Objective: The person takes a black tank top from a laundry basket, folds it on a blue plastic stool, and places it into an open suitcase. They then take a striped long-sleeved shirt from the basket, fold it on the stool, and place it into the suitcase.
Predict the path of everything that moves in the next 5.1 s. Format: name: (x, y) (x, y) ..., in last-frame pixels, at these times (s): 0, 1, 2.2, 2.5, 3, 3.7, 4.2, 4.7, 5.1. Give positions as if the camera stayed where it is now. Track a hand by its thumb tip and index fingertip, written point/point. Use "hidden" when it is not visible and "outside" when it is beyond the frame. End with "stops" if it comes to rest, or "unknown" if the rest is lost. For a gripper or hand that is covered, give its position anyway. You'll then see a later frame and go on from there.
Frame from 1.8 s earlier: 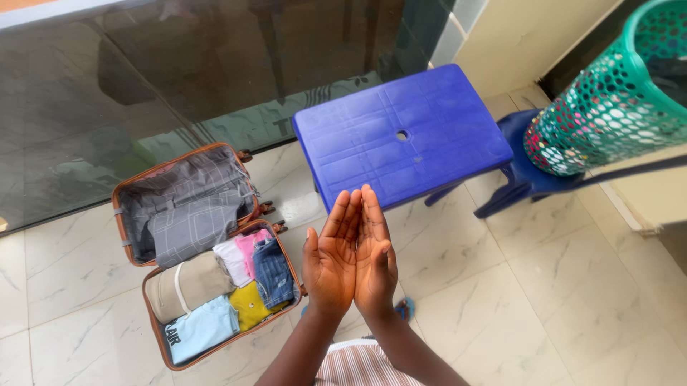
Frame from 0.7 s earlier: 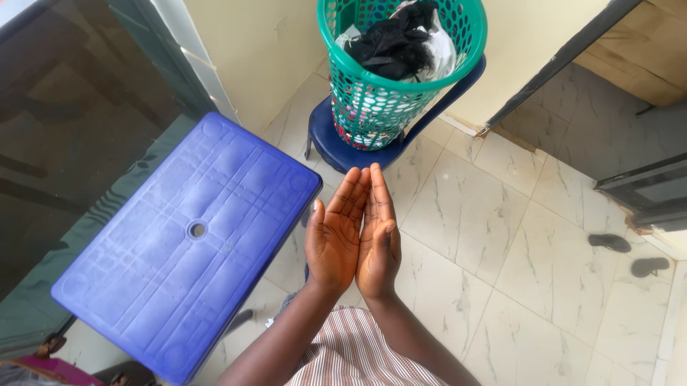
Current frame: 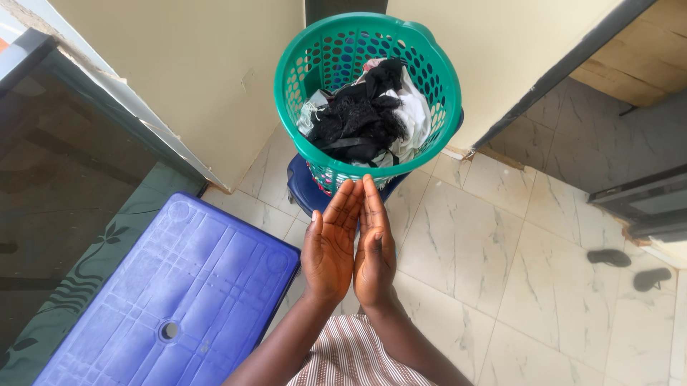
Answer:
black tank top: (384, 76) (384, 76) (439, 77) (393, 59) (438, 9) (335, 21) (178, 225) (165, 275) (120, 283)
left hand: (312, 211)/(348, 183) (349, 112)/(369, 100) (396, 97)/(382, 85) (402, 47)/(400, 28) (400, 90)/(361, 77) outside (76, 239)/(65, 235) (159, 271)/(162, 271) (141, 271)/(143, 274)
right hand: (384, 233)/(373, 182) (411, 85)/(387, 73) (500, 2)/(478, 23) (403, 95)/(402, 50) outside (349, 62)/(345, 34) (189, 192)/(171, 181) (168, 260)/(161, 257) (141, 261)/(137, 257)

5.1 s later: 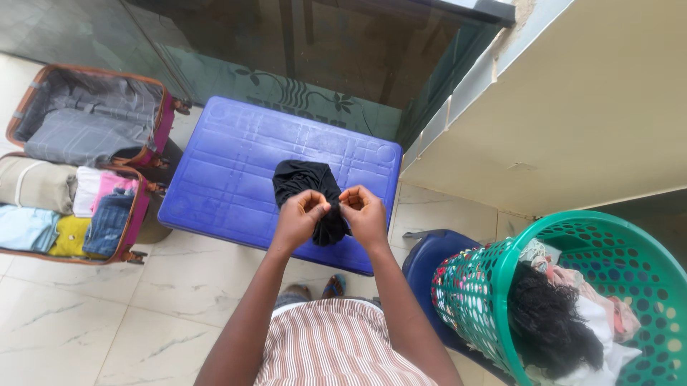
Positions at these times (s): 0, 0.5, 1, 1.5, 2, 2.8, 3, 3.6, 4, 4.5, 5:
black tank top: (308, 188) (303, 183) (280, 156) (291, 161) (301, 174) (297, 179) (286, 172) (293, 191) (321, 198) (315, 200) (311, 211)
left hand: (329, 204)/(325, 205) (303, 170)/(297, 169) (302, 180)/(299, 196) (291, 145)/(294, 154) (294, 172)/(292, 174) (279, 171)/(285, 168) (298, 179)/(296, 182) (300, 197)/(301, 206) (297, 196)/(307, 177) (297, 188)/(293, 151) (303, 176)/(316, 178)
right hand: (339, 203)/(341, 197) (316, 178)/(318, 183) (306, 159)/(307, 163) (288, 175)/(283, 176) (316, 161)/(310, 160) (293, 165)/(288, 162) (288, 171)/(282, 168) (301, 189)/(294, 187) (310, 195)/(304, 193) (310, 195)/(304, 193) (299, 196)/(294, 196)

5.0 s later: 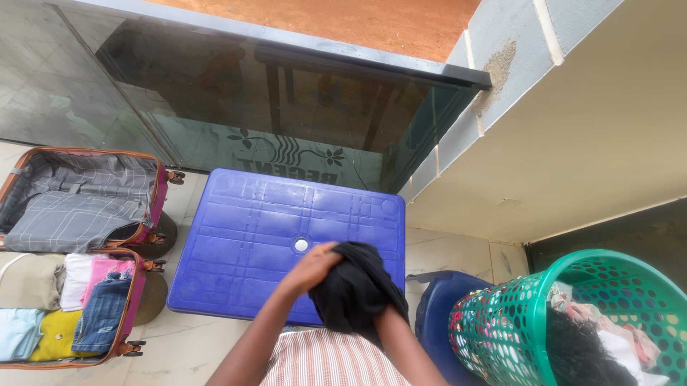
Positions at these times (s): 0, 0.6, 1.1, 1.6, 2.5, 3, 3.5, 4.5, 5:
black tank top: (354, 287) (318, 257) (364, 269) (383, 274) (384, 277) (392, 304) (402, 295) (385, 296) (363, 311)
left hand: (342, 255)/(353, 252) (156, 212)/(168, 206) (356, 227)/(358, 230) (331, 197)/(330, 207) (315, 188)/(320, 199) (292, 259)/(289, 247) (322, 211)/(321, 200) (332, 250)/(338, 257) (319, 258)/(316, 268)
right hand: (338, 273)/(331, 272) (563, 235)/(563, 250) (414, 233)/(406, 232) (460, 267)/(470, 256) (472, 267)/(483, 259) (497, 272)/(495, 264) (534, 276)/(531, 267) (474, 316)/(465, 298) (418, 332)/(410, 327)

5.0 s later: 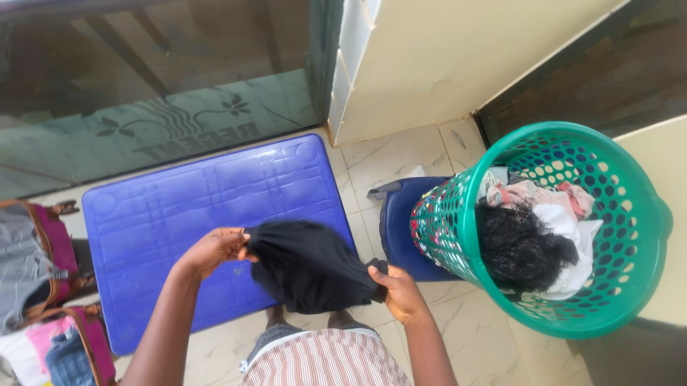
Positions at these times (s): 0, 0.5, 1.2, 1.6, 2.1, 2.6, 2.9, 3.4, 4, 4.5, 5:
black tank top: (311, 268) (367, 242) (407, 234) (372, 230) (382, 233) (387, 217) (388, 204) (387, 213) (354, 233) (375, 213) (385, 229)
left hand: (250, 233)/(251, 243) (328, 122)/(329, 133) (331, 164)/(324, 158) (313, 155)/(312, 155) (314, 118)/(315, 122) (336, 116)/(334, 123) (336, 117)/(336, 117) (309, 97)/(310, 94) (301, 162)/(290, 156) (362, 113)/(355, 118) (353, 129)/(343, 122)
right hand: (368, 268)/(362, 265) (474, 256)/(471, 246) (494, 296)/(479, 268) (432, 295)/(422, 271) (441, 298)/(422, 280) (455, 299)/(437, 285) (451, 305)/(446, 292) (496, 325)/(491, 318) (418, 319)/(412, 313) (455, 326)/(450, 323) (431, 334)/(422, 330)

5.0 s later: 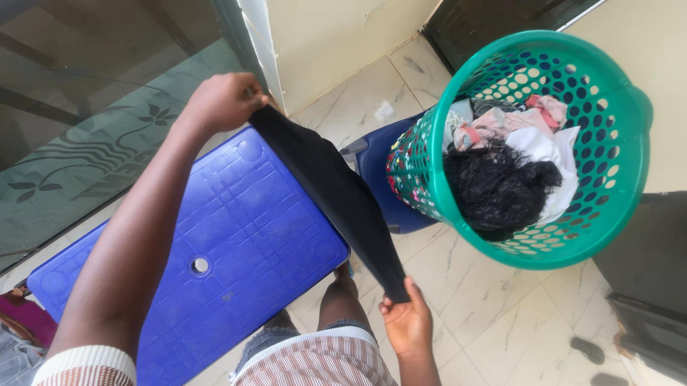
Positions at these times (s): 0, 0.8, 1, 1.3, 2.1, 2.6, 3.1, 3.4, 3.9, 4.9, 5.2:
black tank top: (338, 193) (240, 234) (220, 242) (182, 246) (175, 260) (184, 248) (157, 257) (173, 269) (175, 270) (105, 295) (105, 295)
left hand: (265, 99)/(254, 95) (93, 225)/(93, 224) (57, 248)/(58, 246) (59, 274)/(26, 265) (123, 336)/(88, 326) (74, 250)/(62, 239) (64, 313)/(58, 306) (112, 354)/(114, 348) (129, 367)/(130, 364) (137, 345)/(109, 357) (163, 350)/(162, 366)
right hand: (410, 280)/(402, 278) (214, 364)/(219, 361) outside/(175, 384) (139, 384)/(145, 366) (274, 236)/(288, 208) (233, 141)/(234, 129) (266, 171)/(260, 162) (299, 217)/(291, 212) (317, 226)/(310, 222) (234, 253)/(254, 221) (151, 378)/(142, 343)

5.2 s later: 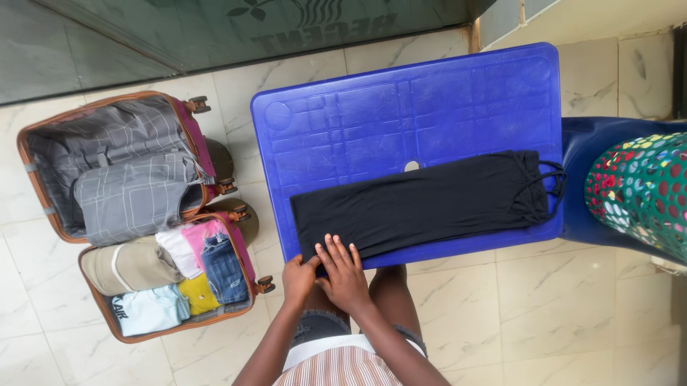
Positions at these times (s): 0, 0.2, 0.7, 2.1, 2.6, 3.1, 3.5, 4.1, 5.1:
black tank top: (416, 207) (419, 199) (445, 191) (449, 196) (476, 213) (472, 227) (461, 227) (471, 232) (240, 307)
left hand: (316, 255)/(308, 269) (330, 261)/(306, 236) (319, 184)/(322, 174) (359, 185)/(352, 171) (345, 219)/(365, 195) (348, 211)/(354, 204) (377, 193)/(363, 180) (378, 188)/(362, 178) (250, 269)/(262, 248)
right hand: (314, 279)/(317, 244) (324, 255)/(320, 236) (376, 235)/(372, 221) (385, 242)/(392, 230) (349, 263)/(374, 237) (381, 260)/(384, 248) (407, 243)/(437, 228) (393, 243)/(395, 214) (264, 263)/(264, 236)

